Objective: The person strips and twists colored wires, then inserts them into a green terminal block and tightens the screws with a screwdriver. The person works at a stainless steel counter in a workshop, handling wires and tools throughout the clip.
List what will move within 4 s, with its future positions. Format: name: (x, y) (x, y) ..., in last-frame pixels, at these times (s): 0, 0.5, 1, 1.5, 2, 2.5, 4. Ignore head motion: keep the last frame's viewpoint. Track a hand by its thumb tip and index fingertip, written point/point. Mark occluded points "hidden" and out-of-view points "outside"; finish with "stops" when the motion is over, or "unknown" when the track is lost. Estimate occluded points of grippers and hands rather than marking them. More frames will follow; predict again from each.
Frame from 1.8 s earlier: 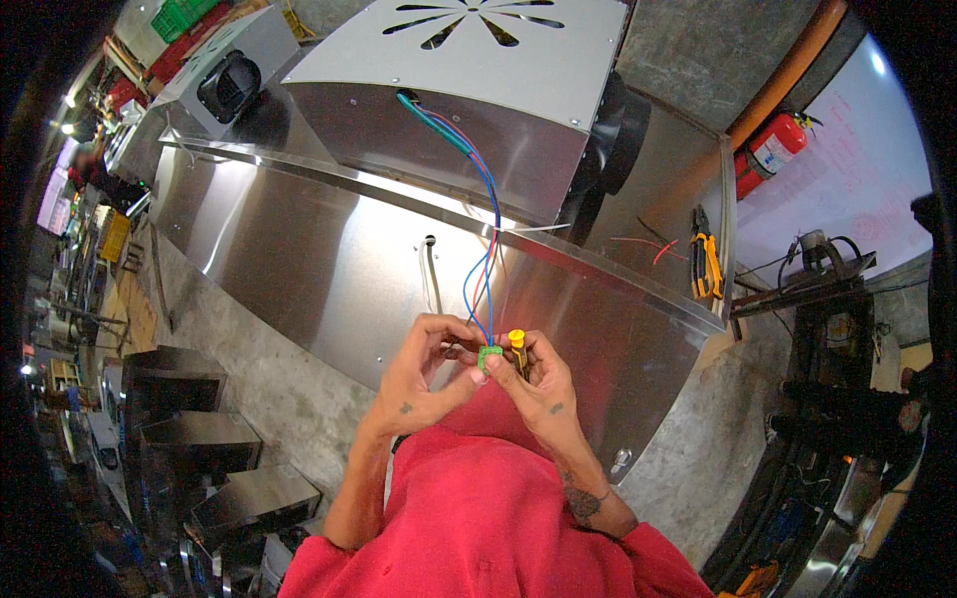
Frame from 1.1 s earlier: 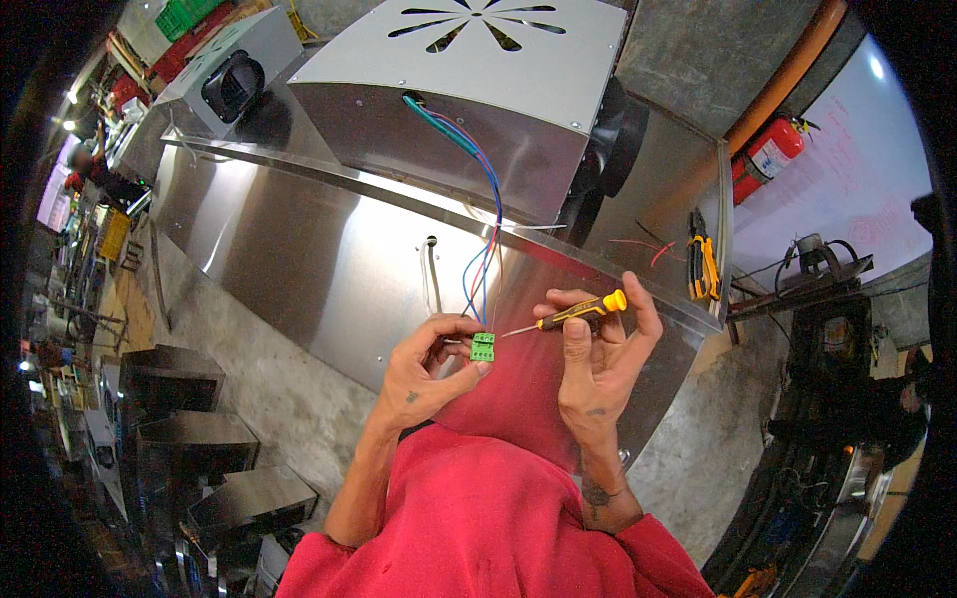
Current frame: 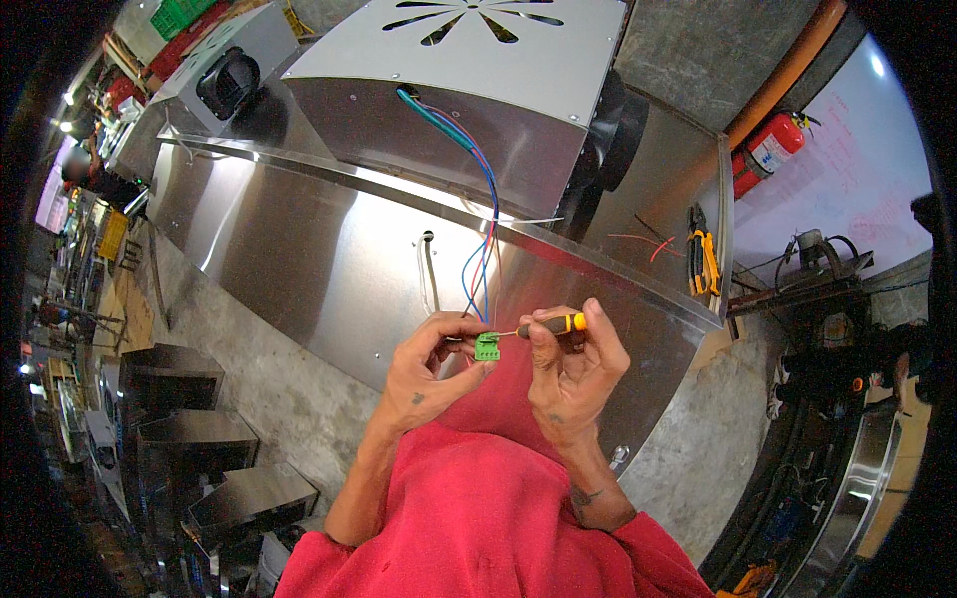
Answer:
green terminal block: (486, 348) (492, 350) (483, 352) (483, 353) (506, 349) (515, 349) (500, 357)
yellow and black screwdriver: (547, 326) (533, 330) (512, 340) (515, 331) (553, 321) (565, 323) (536, 333)
bundle of colored wires: (495, 214) (496, 214) (493, 214) (489, 215) (514, 200) (524, 202) (497, 221)
white sheathed cable: (426, 275) (427, 275) (426, 277) (419, 279) (419, 294) (426, 290) (437, 277)
left hand: (487, 367)/(481, 327) (490, 368)/(487, 329) (482, 370)/(478, 329) (487, 372)/(482, 334) (508, 371)/(504, 330) (512, 368)/(508, 330) (501, 373)/(496, 336)
right hand: (525, 335)/(576, 302) (509, 343)/(545, 301) (502, 349)/(518, 313) (505, 344)/(502, 318) (547, 335)/(586, 288) (555, 336)/(600, 292) (517, 340)/(556, 307)

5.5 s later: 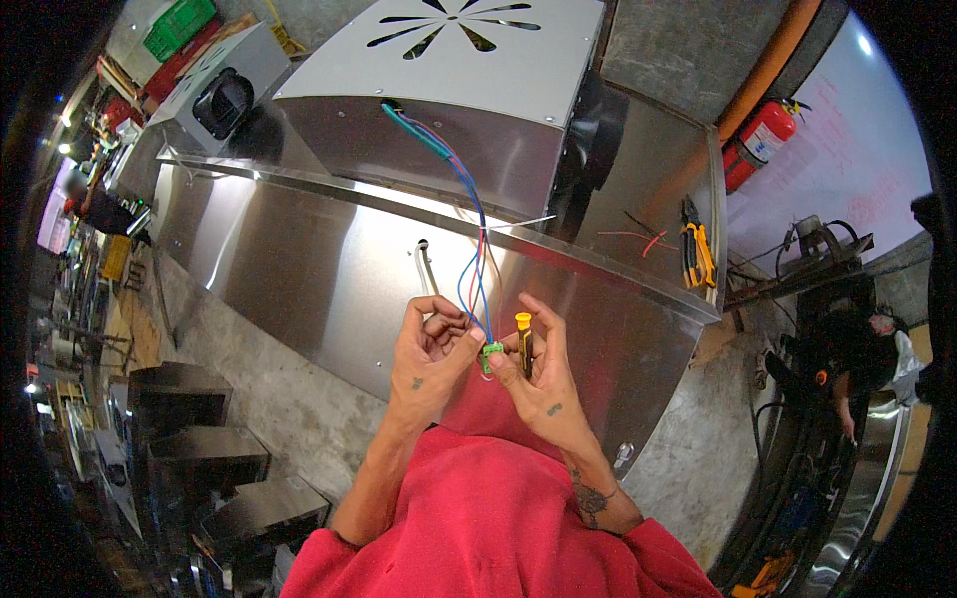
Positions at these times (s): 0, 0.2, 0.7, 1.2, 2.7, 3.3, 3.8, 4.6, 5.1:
yellow and black screwdriver: (525, 341) (527, 339) (525, 342) (523, 342) (556, 309) (532, 316) (528, 308) (527, 311) (511, 316)
left hand: (478, 334)/(453, 310) (479, 333)/(458, 310) (470, 340)/(471, 338) (461, 326)/(463, 319) (488, 375)/(480, 334) (489, 369)/(484, 327) (479, 363)/(484, 327) stops
right hand: (492, 356)/(524, 299) (495, 354)/(526, 297) (496, 357)/(528, 300) (489, 362)/(521, 302) (553, 323)/(592, 277) (534, 331)/(564, 287) (532, 324)/(551, 281) (520, 326)/(546, 288) (507, 331)/(519, 292)

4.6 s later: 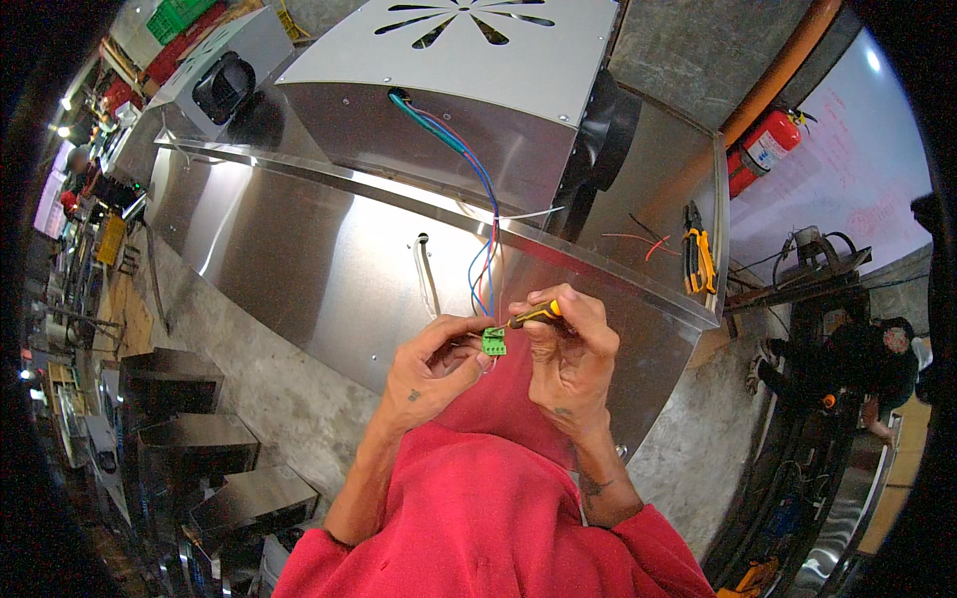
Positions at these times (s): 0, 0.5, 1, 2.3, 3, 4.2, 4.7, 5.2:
yellow and black screwdriver: (534, 314) (518, 319) (513, 302) (515, 319) (512, 323) (521, 327) (520, 321) (512, 341)
bundle of colored wires: (495, 212) (492, 214) (489, 218) (487, 221) (486, 218) (485, 220) (479, 224) (477, 227)
left hand: (484, 360)/(488, 325) (484, 359)/(486, 325) (485, 357)/(489, 325) (488, 365)/(492, 330) (489, 366)/(490, 328) (492, 367)/(492, 335) (491, 366)/(491, 334) (470, 336)/(460, 313)
right hand: (526, 328)/(555, 292) (511, 332)/(529, 294) (505, 325)/(518, 276) (511, 339)/(520, 296) (513, 341)/(515, 296) (507, 336)/(525, 297) (505, 333)/(524, 293) (486, 355)/(518, 301)

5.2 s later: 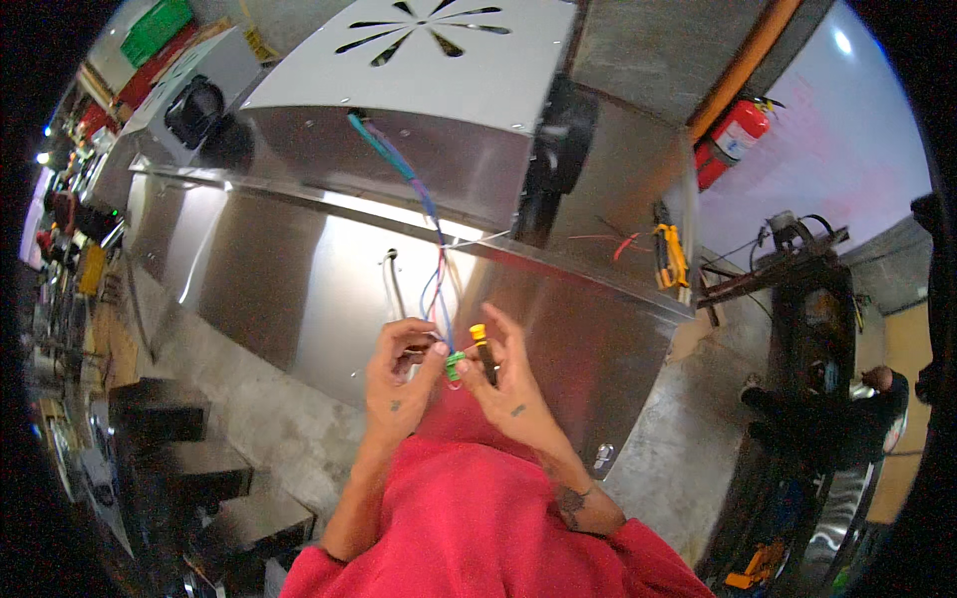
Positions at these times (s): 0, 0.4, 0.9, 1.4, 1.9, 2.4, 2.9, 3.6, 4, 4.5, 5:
green terminal block: (455, 363) (423, 367) (403, 388) (349, 345) (342, 307) (341, 286) (340, 264) (349, 253) (372, 207) (376, 181) (381, 134)
yellow and black screwdriver: (483, 350) (569, 270) (626, 267) stops
bundle of colored wires: (440, 239) (422, 239) (412, 229) (383, 137) (374, 120) (390, 150) (407, 182) (408, 170) (440, 163) (438, 150) (492, 55)
white sheathed cable: (392, 284) (417, 411) (370, 297) hidden hidden hidden (335, 302) (336, 308) (339, 288) (341, 256) (347, 242)
left hand: (441, 348)/(429, 326) (407, 338)/(405, 319) (391, 336)/(423, 327) (353, 293)/(377, 305) (354, 268)/(374, 255) (358, 235)/(381, 228) (363, 219)/(391, 211) (372, 199)/(403, 185) (407, 157)/(434, 163) (387, 140)/(424, 157) (359, 171)/(380, 166)
right hand: (459, 365)/(487, 310) (570, 294)/(576, 261) (428, 217)/(446, 178) (377, 165)/(388, 155) (374, 156)/(393, 129) (376, 143)/(400, 122) (389, 172)/(429, 156) (379, 160)/(399, 147) (387, 188)/(430, 184) (369, 194)/(401, 189) (375, 139)/(410, 149)

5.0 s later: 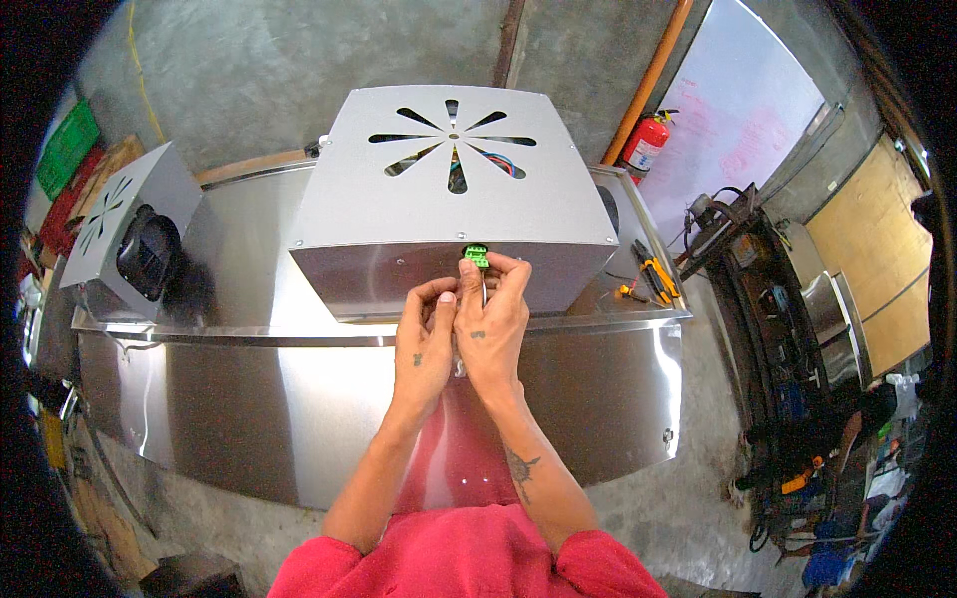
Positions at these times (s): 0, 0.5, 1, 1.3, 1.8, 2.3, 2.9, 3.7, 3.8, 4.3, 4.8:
white sheathed cable: (459, 363) (466, 358) (468, 309) (484, 276) (496, 341) (474, 357) (474, 367) hidden hidden hidden hidden
left hand: (447, 295)/(451, 285) (472, 315)/(468, 304) (469, 302)/(467, 294) (483, 289)/(468, 270) (473, 277)/(464, 259) (442, 251)/(433, 233) (428, 253)/(413, 241) (483, 263)/(476, 251) (496, 269)/(492, 251) (514, 248)/(507, 233) (513, 237)/(512, 232)
right hand: (464, 263)/(484, 264) (462, 249)/(491, 255) (477, 262)/(489, 255) (499, 301)/(510, 291) (525, 335)/(534, 323) (503, 339)/(517, 322) (500, 350)/(520, 330) (507, 357)/(516, 338) (503, 358)/(518, 336) (480, 350)/(504, 313) (495, 335)/(502, 314)

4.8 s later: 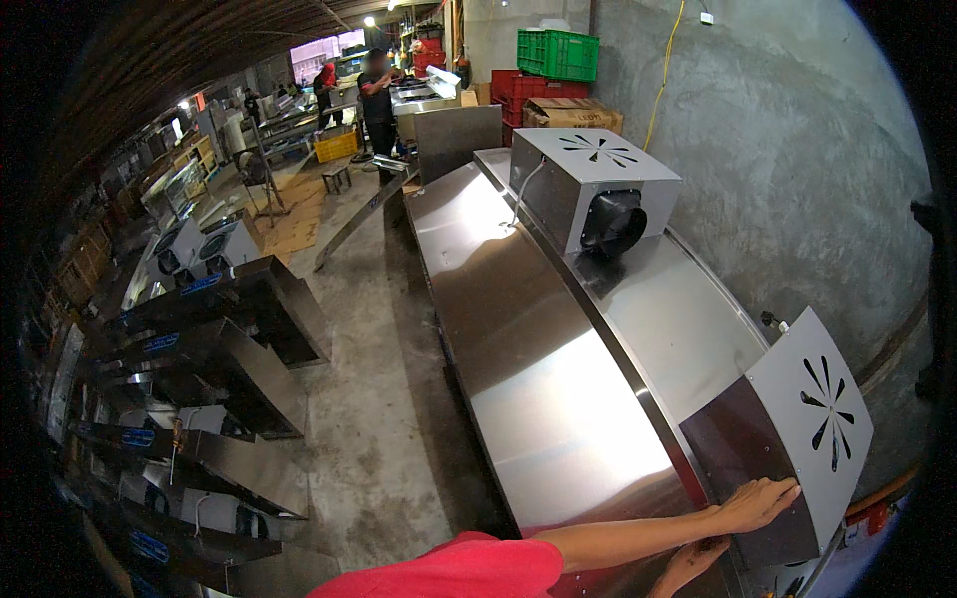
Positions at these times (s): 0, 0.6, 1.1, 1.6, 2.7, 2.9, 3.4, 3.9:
red and black wire offcuts: (785, 585) (785, 585) (785, 585) (785, 585) (785, 585) (785, 585) (783, 574) (733, 592)
left hand: (793, 492)/(791, 489) (787, 495)/(791, 481) (778, 499)/(787, 482) (774, 481)/(779, 472) (655, 574)/(663, 565) (661, 586)/(668, 576) (640, 597)/(647, 586) (528, 578)/(534, 566)
right hand: (707, 532)/(722, 526) (702, 546)/(717, 539) (700, 553)/(712, 547) (683, 558)/(699, 551) (781, 577)/(794, 567) (791, 563)/(800, 554) (766, 569)/(770, 565) (722, 588)/(724, 585)

